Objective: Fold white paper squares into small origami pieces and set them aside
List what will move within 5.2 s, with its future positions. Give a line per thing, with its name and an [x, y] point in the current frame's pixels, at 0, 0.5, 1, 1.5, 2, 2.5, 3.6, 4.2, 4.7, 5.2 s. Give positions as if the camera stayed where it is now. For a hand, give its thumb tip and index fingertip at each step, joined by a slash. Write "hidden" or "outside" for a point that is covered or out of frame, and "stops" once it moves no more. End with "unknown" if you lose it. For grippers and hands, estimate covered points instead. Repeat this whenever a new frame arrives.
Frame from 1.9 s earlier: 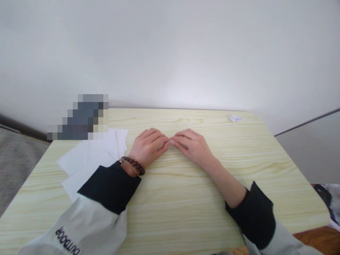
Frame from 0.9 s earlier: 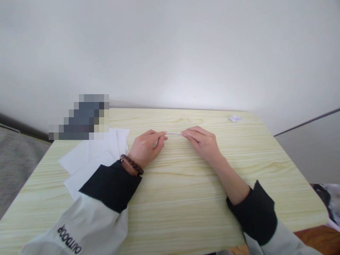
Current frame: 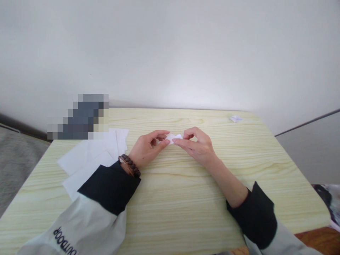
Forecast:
folded white origami paper: [174, 138] [171, 139] [170, 140] [168, 139] [168, 140] [173, 139] [169, 139] [165, 150] [165, 152] [166, 145]
left hand: [170, 141]/[169, 134] [169, 142]/[166, 136] [168, 142]/[169, 137] [168, 140]/[168, 139] [170, 142]/[171, 140] [170, 142]/[172, 140] [169, 141]/[171, 138] [171, 142]/[170, 144] [174, 144]/[171, 148] [171, 144]/[172, 145]
right hand: [178, 142]/[174, 144] [177, 142]/[176, 136] [180, 140]/[178, 140] [179, 141]/[174, 139] [177, 142]/[173, 140] [177, 140]/[176, 140] [178, 139]/[177, 137] [174, 145]/[174, 142] [176, 146]/[172, 145] [180, 142]/[177, 140]

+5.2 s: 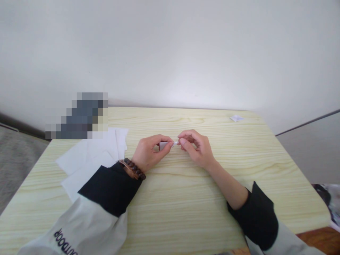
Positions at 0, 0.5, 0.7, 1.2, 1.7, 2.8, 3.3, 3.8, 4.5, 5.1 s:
folded white origami paper: [166, 145] [165, 145] [166, 144] [176, 136] [177, 139] stops
left hand: [172, 143]/[172, 145] [172, 144]/[173, 145] [172, 143]/[172, 144] [172, 140]/[170, 137] [170, 140]/[167, 139] [168, 139]/[170, 139] [169, 141]/[170, 142] [169, 139]/[167, 139] [166, 133]/[166, 132] [171, 142]/[170, 146]
right hand: [181, 142]/[178, 140] [176, 144]/[177, 147] [175, 144]/[175, 146] [181, 141]/[178, 136] [179, 143]/[178, 140] [180, 141]/[177, 140] [180, 143]/[175, 142] [178, 142]/[177, 141] [179, 140]/[181, 138] [178, 141]/[178, 142]

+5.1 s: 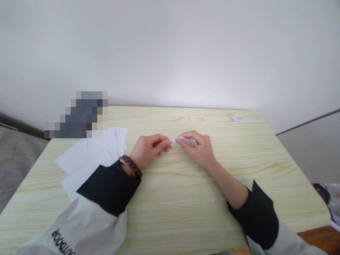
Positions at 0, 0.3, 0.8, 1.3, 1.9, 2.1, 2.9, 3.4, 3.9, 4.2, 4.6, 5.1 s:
folded white origami paper: [177, 140] [176, 136] [174, 133] [174, 132] [173, 133] [174, 132] [171, 137] [171, 138] [174, 140] [176, 139] [176, 142] [177, 146]
left hand: [171, 141]/[170, 145] [168, 139]/[167, 143] [165, 135]/[165, 140] [167, 135]/[166, 141] [167, 135]/[166, 140] [167, 135]/[166, 135] [169, 138]/[170, 131] [173, 143]/[170, 135] [174, 146]/[174, 136] [170, 142]/[173, 136] [171, 145]/[174, 139] [170, 146]/[175, 142]
right hand: [178, 141]/[178, 141] [177, 139]/[177, 134] [185, 131]/[179, 137] [183, 131]/[181, 135] [181, 135]/[177, 137] [182, 134]/[178, 136] [177, 142]/[178, 140] [175, 147]/[175, 143] [177, 142]/[176, 144] [178, 140]/[178, 144] [177, 145]/[178, 146] [175, 148]/[180, 150]

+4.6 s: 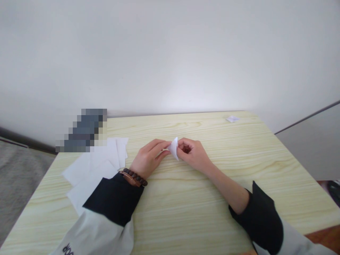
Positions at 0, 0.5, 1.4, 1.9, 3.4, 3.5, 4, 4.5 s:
folded white origami paper: [174, 148] [175, 152] [174, 150] [171, 154] [169, 150] [169, 149] [169, 151] [173, 156]
left hand: [169, 151]/[171, 145] [168, 152]/[172, 148] [171, 144]/[176, 150] [174, 147]/[174, 158] [174, 152]/[173, 151] [174, 152]/[172, 149] [176, 156]/[175, 155] [180, 160]/[176, 165]

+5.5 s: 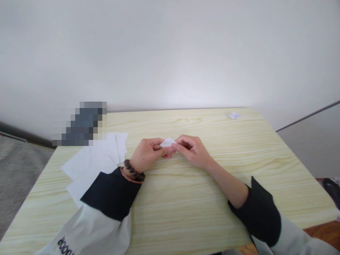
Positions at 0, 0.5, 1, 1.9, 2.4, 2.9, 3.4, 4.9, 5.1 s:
folded white origami paper: [168, 142] [170, 140] [173, 148] [170, 142] [169, 142] [167, 152] [168, 145] stops
left hand: [176, 149]/[174, 149] [175, 148]/[171, 149] [176, 150]/[171, 153] [170, 139]/[170, 150] [174, 148]/[171, 150] [171, 143]/[171, 147] [173, 149]/[171, 146] [168, 148]/[167, 142] [168, 148]/[167, 142]
right hand: [173, 146]/[174, 151] [174, 143]/[177, 151] [175, 144]/[180, 153] [175, 144]/[177, 153] [175, 144]/[178, 153] [171, 150]/[177, 157] [174, 146]/[177, 155] [177, 147]/[169, 141] [174, 148]/[169, 145]

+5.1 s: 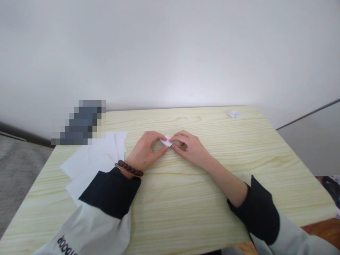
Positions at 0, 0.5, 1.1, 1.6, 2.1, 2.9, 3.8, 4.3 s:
left hand: [168, 146]/[167, 141] [167, 146]/[167, 142] [164, 142]/[165, 144] [164, 142]/[163, 145] [165, 143]/[166, 143] [164, 141]/[166, 141] [165, 140]/[164, 142] [165, 143]/[165, 137]

